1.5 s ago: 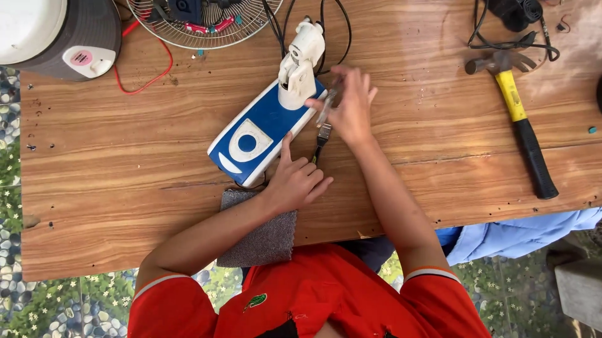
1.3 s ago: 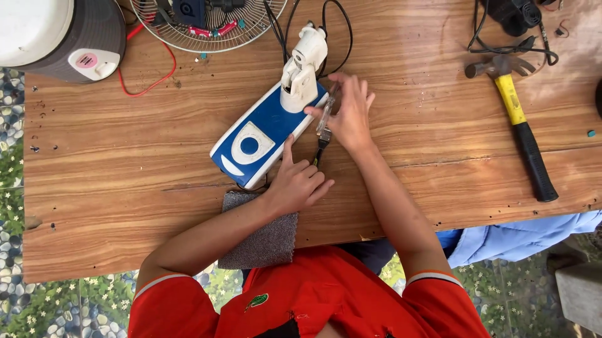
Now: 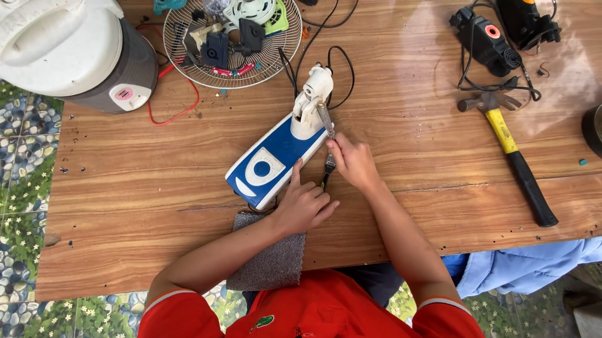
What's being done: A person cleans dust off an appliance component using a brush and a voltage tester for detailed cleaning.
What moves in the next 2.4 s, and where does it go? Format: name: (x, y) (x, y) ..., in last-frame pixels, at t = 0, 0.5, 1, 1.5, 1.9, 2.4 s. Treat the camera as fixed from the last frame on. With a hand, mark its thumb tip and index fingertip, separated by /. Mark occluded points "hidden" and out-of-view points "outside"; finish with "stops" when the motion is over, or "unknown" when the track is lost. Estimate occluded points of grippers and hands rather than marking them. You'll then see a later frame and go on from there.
clear-handled voltage tester screwdriver: (326, 120) (360, 119) (364, 117) (362, 118) (360, 121) (299, 143)
right hand: (335, 142)/(338, 149) (357, 142)/(352, 145) (358, 142)/(353, 145) (357, 143)/(352, 145) (358, 146)/(350, 147) (323, 152)/(323, 152)

